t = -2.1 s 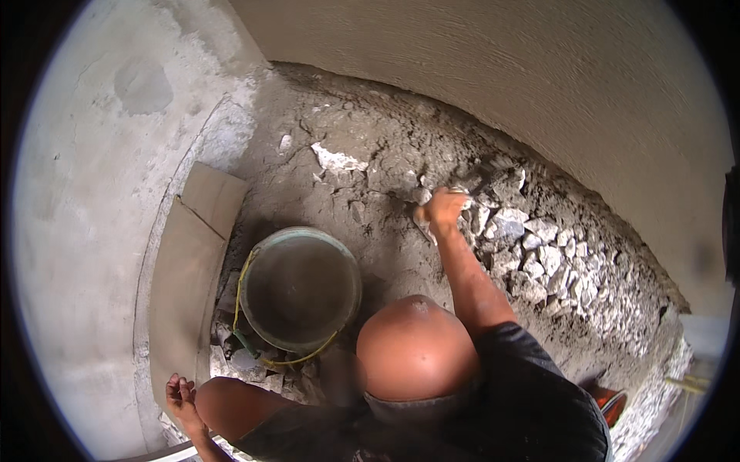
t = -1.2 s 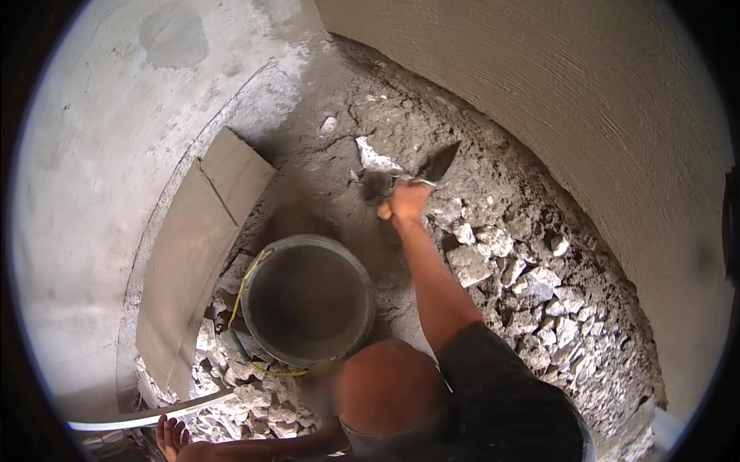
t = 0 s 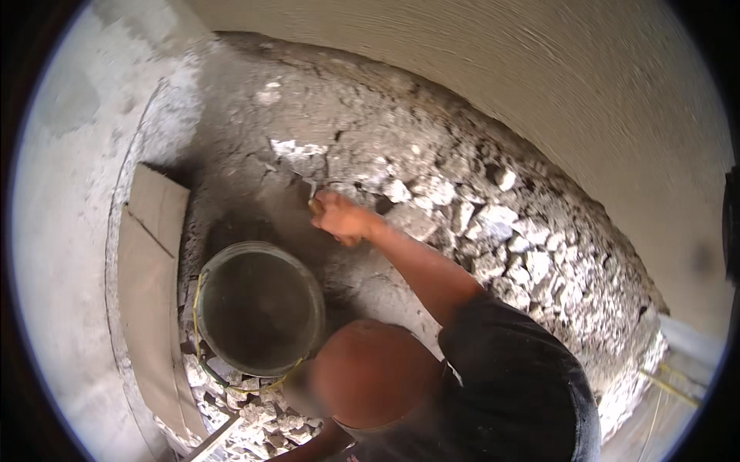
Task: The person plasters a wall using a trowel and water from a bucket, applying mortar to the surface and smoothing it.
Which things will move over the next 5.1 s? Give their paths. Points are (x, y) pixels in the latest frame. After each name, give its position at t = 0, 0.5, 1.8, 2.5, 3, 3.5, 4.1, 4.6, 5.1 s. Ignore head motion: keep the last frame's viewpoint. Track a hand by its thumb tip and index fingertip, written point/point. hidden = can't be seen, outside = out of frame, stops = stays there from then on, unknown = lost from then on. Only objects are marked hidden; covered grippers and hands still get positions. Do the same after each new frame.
pointed metal trowel with wooden handle: (311, 188) (504, 222) (558, 305) (504, 340) (539, 352) (543, 307) (458, 246) (361, 255) (329, 243)
left hand: outside/(188, 458) (139, 390)/(139, 377) (118, 327)/(118, 311) (123, 338)/(122, 324) (126, 309)/(126, 295) (135, 354)/(132, 340) (172, 388)/(169, 382) (219, 303)/(218, 302) (245, 283)/(253, 284)
right hand: (322, 221)/(325, 218) (477, 224)/(478, 222) (537, 299)/(535, 300) (476, 341)/(474, 340) (522, 359)/(518, 358) (522, 314)/(516, 318) (455, 296)/(461, 291) (367, 295)/(376, 285) (326, 275)/(327, 269)

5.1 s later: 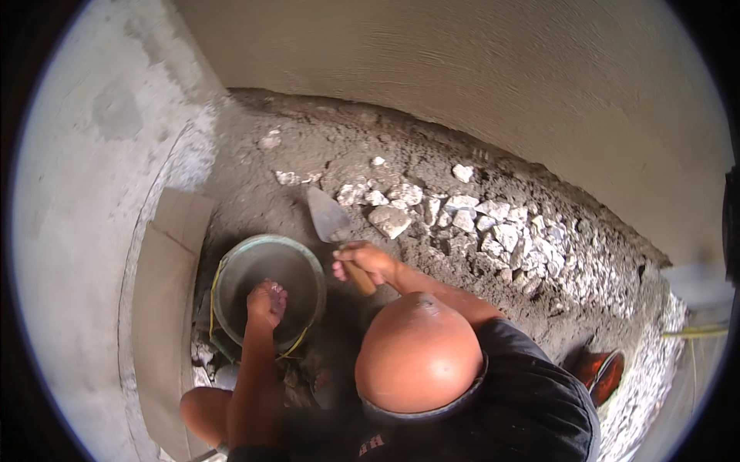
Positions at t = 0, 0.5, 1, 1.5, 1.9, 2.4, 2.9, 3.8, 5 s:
pointed metal trowel with wooden handle: (336, 232) (409, 223) (477, 235) (488, 205) (508, 169) (507, 158) (514, 153) (505, 229) (536, 111)
left hand: (267, 281)/(274, 282) (306, 253)/(303, 259) (197, 264)/(194, 261) (177, 347)/(175, 358) (189, 375)/(188, 379) (214, 389)/(212, 386) (218, 396)/(216, 392) (176, 339)/(171, 334) (158, 329)/(146, 316)
right hand: (336, 257)/(336, 256) (403, 242)/(411, 236) (487, 261)/(492, 260) (505, 229)/(508, 228) (524, 180)/(527, 185) (521, 161)/(523, 164) (529, 156)/(530, 155) (510, 269)/(519, 265) (546, 164)/(560, 169)

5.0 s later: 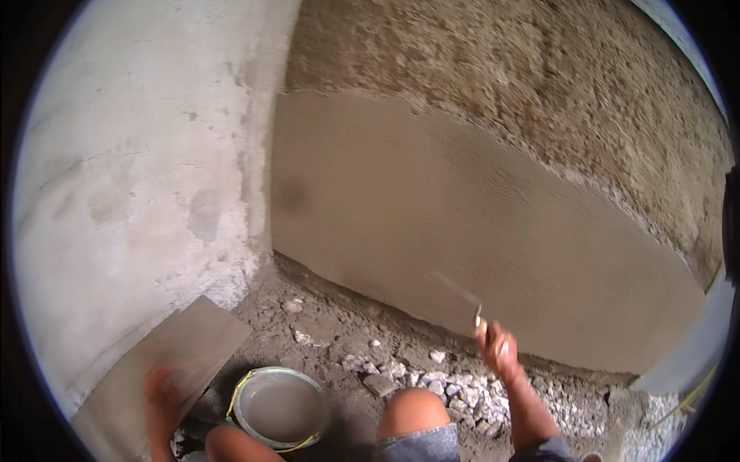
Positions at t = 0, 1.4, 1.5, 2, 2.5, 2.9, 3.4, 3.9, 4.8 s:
pointed metal trowel with wooden handle: (473, 304) (529, 159) (532, 157) (506, 145) (489, 123) (476, 129) (443, 118) (418, 103) (402, 103)
left hand: (171, 388)/(169, 373) (174, 406)/(165, 404) (178, 407)/(171, 408) (186, 424)/(177, 409) (175, 424)/(163, 413) (185, 436)/(180, 429) (186, 447)/(181, 439) (189, 450)/(181, 440) (180, 433)/(174, 425)
right hand: (478, 332)/(489, 334) (546, 197)/(559, 200) (547, 193)/(560, 197) (524, 180)/(538, 184) (511, 155)/(523, 165) (495, 162)/(511, 163) (466, 147)/(483, 150) (439, 130)/(454, 145) (422, 129)/(438, 128)

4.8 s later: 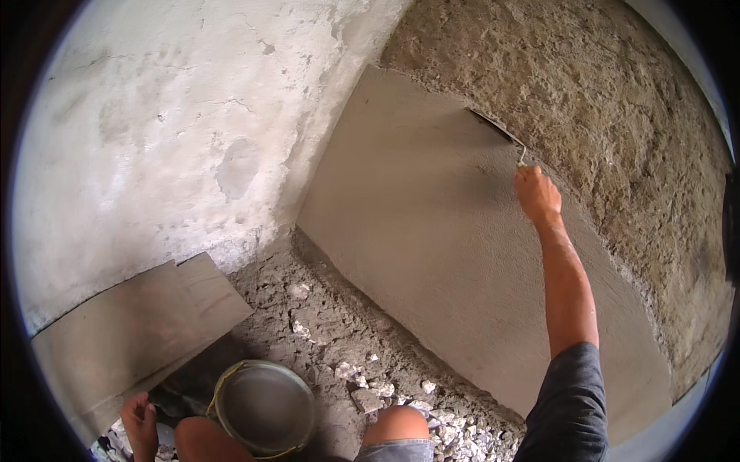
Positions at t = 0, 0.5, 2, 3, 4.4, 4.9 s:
pointed metal trowel with wooden handle: (509, 136) (488, 121) (430, 92) (400, 80) (349, 223) (426, 98)
left hand: (146, 410)/(141, 400) (110, 144)/(109, 90) (124, 90)/(134, 26) (135, 94)/(129, 27) (107, 105)/(133, 31) (110, 105)/(135, 31)
right hand: (520, 174)/(533, 177) (499, 153)/(510, 155) (440, 120)/(456, 123) (408, 105)/(425, 110) (361, 222)/(378, 232) (434, 131)/(451, 136)

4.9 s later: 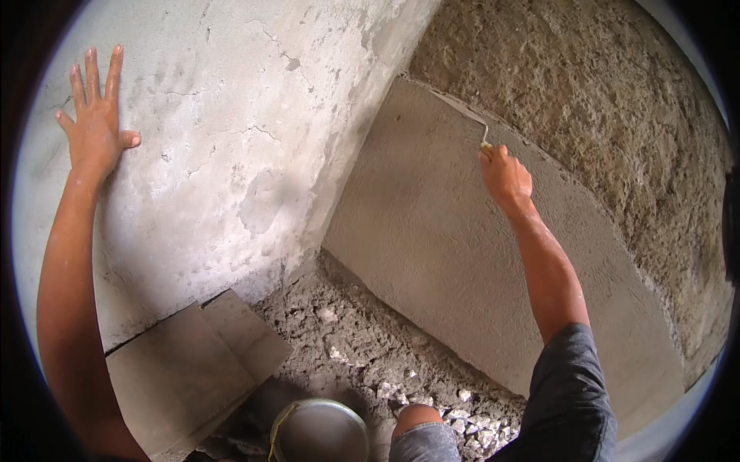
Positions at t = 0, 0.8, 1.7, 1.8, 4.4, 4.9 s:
pointed metal trowel with wooden handle: (474, 119) (494, 127) (552, 178) (557, 173) (614, 240) (533, 349)
right hand: (485, 156)/(500, 160) (503, 160)/(515, 167) (558, 216)/(564, 223) (561, 212)/(568, 217) (614, 277)/(620, 285) (534, 378)/(531, 386)

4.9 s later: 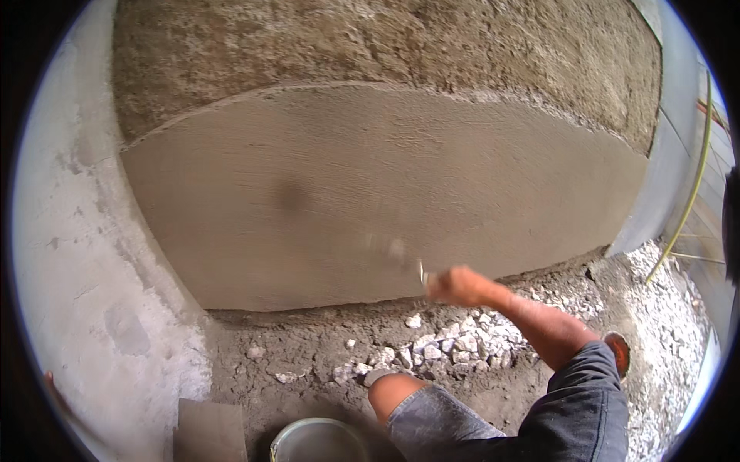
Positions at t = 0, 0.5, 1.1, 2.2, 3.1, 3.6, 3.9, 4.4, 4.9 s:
pointed metal trowel with wooden handle: (407, 259) (490, 295) (575, 149) (550, 122) (526, 107) (513, 110) (561, 149) (552, 123) (563, 124)
right hand: (429, 286)/(442, 290) (518, 325)/(520, 338) (572, 153)/(570, 167) (542, 121)/(533, 123) (514, 105)/(500, 108) (496, 107)/(481, 111) (537, 145)/(533, 164) (542, 123)/(532, 124) (552, 123)/(543, 123)

